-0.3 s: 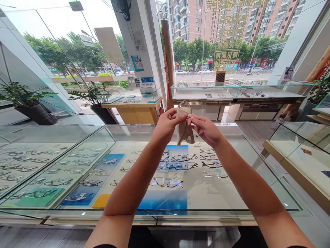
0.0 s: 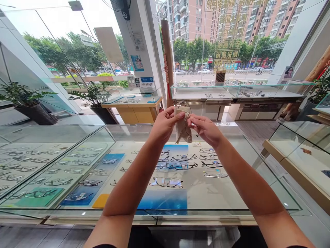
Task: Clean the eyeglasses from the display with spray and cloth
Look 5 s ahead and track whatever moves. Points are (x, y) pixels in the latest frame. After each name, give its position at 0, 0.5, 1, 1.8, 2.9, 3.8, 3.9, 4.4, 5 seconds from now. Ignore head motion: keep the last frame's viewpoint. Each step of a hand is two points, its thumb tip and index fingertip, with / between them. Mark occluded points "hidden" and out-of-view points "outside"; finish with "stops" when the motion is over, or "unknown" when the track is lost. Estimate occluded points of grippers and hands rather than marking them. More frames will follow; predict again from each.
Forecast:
beige cleaning cloth: (183, 125) (183, 128) (182, 128) (182, 126) (182, 126) (180, 128) (181, 127) (182, 126) (165, 122)
thin round metal eyeglasses: (190, 118) (190, 121) (188, 120) (189, 120) (189, 123) (186, 125) (189, 123) (187, 124) (201, 110)
left hand: (187, 113)/(184, 111) (192, 113)/(188, 114) (187, 111)/(187, 110) (189, 115)/(187, 117) (191, 112)/(187, 116) (182, 106)/(182, 117) (183, 107)/(184, 116) (187, 109)/(185, 116) (169, 102)/(167, 110)
right hand: (190, 118)/(189, 127) (188, 119)/(189, 129) (186, 121)/(188, 131) (189, 118)/(191, 130) (186, 121)/(190, 131) (184, 121)/(189, 132) (186, 119)/(192, 130) (184, 121)/(190, 130) (203, 108)/(205, 118)

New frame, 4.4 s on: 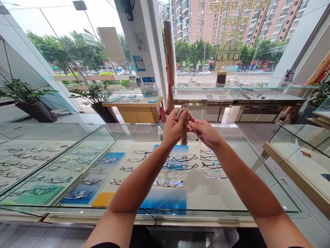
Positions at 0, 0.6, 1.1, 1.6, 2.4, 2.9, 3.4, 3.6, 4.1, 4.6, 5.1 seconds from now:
beige cleaning cloth: (184, 127) (167, 122) (176, 118) (174, 120) (163, 114) (164, 114) (167, 113) (166, 113) (167, 116) stops
thin round metal eyeglasses: (189, 124) (203, 111) (202, 121) (201, 115) (191, 102) (193, 101) (194, 101) (194, 101) (193, 102) stops
left hand: (190, 110)/(187, 116) (172, 103)/(169, 110) (198, 128)/(190, 106) (196, 122)/(186, 105) (183, 109)/(169, 96) (183, 109)/(171, 97) (185, 108)/(174, 101) (185, 108)/(173, 102) (186, 111)/(172, 100) stops
right hand: (187, 121)/(191, 131) (206, 109)/(207, 119) (204, 119)/(208, 132) (210, 110)/(205, 116) (203, 112)/(210, 100) (205, 109)/(212, 97) (206, 109)/(213, 93) (206, 108)/(212, 94) (203, 110)/(209, 96) (202, 112)/(213, 96) (200, 113)/(211, 98)

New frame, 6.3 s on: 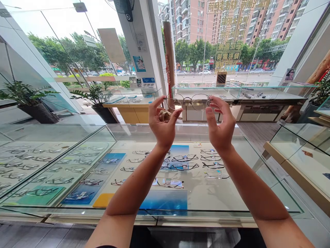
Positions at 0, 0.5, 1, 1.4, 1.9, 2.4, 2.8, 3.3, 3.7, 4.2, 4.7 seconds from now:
beige cleaning cloth: (164, 116) (166, 118) (169, 115) (172, 116) (177, 124) (177, 128) (176, 130) (180, 135) (159, 146) (161, 144) (131, 168)
thin round metal eyeglasses: (188, 102) (188, 105) (191, 106) (196, 112) (200, 122) (200, 115) (189, 116) (187, 138) (191, 145) (190, 147) (181, 153)
left hand: (183, 110)/(166, 97) (185, 114)/(168, 98) (185, 114)/(170, 97) (192, 117)/(179, 99) (195, 126)/(188, 105) (197, 116)/(189, 122) (196, 118)/(191, 123) (184, 139)/(182, 139) (184, 150)/(184, 147) (186, 148)/(184, 146) (149, 147)/(154, 138)
right hand: (207, 109)/(209, 98) (215, 106)/(210, 102) (215, 104)/(210, 101) (211, 108)/(207, 106) (201, 118)/(202, 121) (199, 114)/(198, 117) (192, 122)/(188, 121) (197, 119)/(204, 128) (199, 118)/(213, 129) (199, 118)/(213, 129) (196, 127)/(209, 139)

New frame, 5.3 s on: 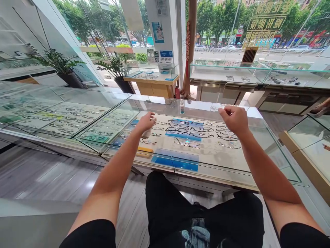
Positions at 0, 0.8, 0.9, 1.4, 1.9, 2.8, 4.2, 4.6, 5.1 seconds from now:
black-framed eyeglasses: (179, 124) (179, 124) (182, 124) (206, 113) (210, 121) (207, 117) (210, 119) (201, 112) (201, 112)
left hand: (156, 120)/(155, 115) (174, 127)/(173, 129) (178, 121)/(176, 122) (210, 110)/(205, 114) (215, 118)/(209, 121) (211, 115)/(206, 118) (214, 117)/(209, 121) (207, 110)/(202, 114) (208, 110)/(202, 114)
right hand: (221, 110)/(228, 118) (229, 114)/(238, 121) (230, 114)/(241, 122) (219, 119)/(223, 126) (213, 124)/(212, 126) (227, 115)/(226, 118) (218, 124)/(227, 108) (215, 123)/(220, 116) (213, 122)/(216, 123)

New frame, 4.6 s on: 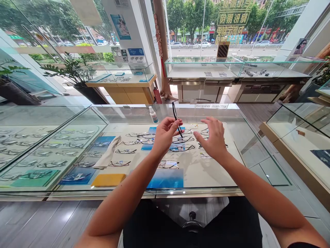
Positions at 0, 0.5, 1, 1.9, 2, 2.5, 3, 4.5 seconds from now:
black-framed eyeglasses: (178, 121) (178, 120) (187, 126) (199, 123) (198, 123) (197, 124) (198, 124) (189, 135)
small spray bottle: (153, 114) (153, 114) (153, 114) (153, 114) (153, 114) (153, 114) (148, 106) (178, 133)
left hand: (181, 121)/(177, 124) (182, 121)/(178, 125) (189, 128)/(186, 130) (166, 119)/(162, 114) (164, 120)/(160, 114) (166, 122)/(159, 116) (159, 113)/(154, 104) (180, 122)/(181, 132)
right hand: (195, 132)/(200, 122) (193, 132)/(197, 132) (190, 137)/(191, 127) (193, 134)/(190, 129) (193, 134)/(190, 129) (192, 135)/(189, 131) (193, 132)/(190, 128) (190, 139)/(182, 141)

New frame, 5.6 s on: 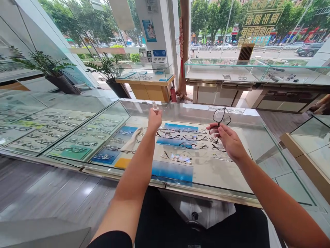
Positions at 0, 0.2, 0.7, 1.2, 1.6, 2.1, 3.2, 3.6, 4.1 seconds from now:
beige cleaning cloth: (132, 141) (132, 141) (132, 141) (129, 139) (122, 141) (191, 131) (210, 135) (215, 136) (220, 135)
black-framed eyeglasses: (219, 125) (219, 125) (220, 125) (219, 125) (220, 125) (224, 122) (227, 121) (223, 122) (224, 122)
small spray bottle: (156, 109) (150, 111) (150, 114) stops
left hand: (159, 112)/(158, 110) (155, 114)/(155, 114) (151, 114)/(141, 106) (138, 134)/(133, 135) (133, 120)/(132, 124) (184, 116)/(187, 119) (209, 122)/(206, 122) (213, 126)/(206, 128) (218, 130)/(212, 132)
right hand: (218, 127)/(210, 126) (218, 126)/(210, 125) (221, 126)/(213, 125) (220, 127)/(212, 125) (221, 125)/(212, 124) (229, 124)/(216, 122) (229, 122)/(217, 122) (224, 123)/(215, 123) (223, 124)/(215, 123)

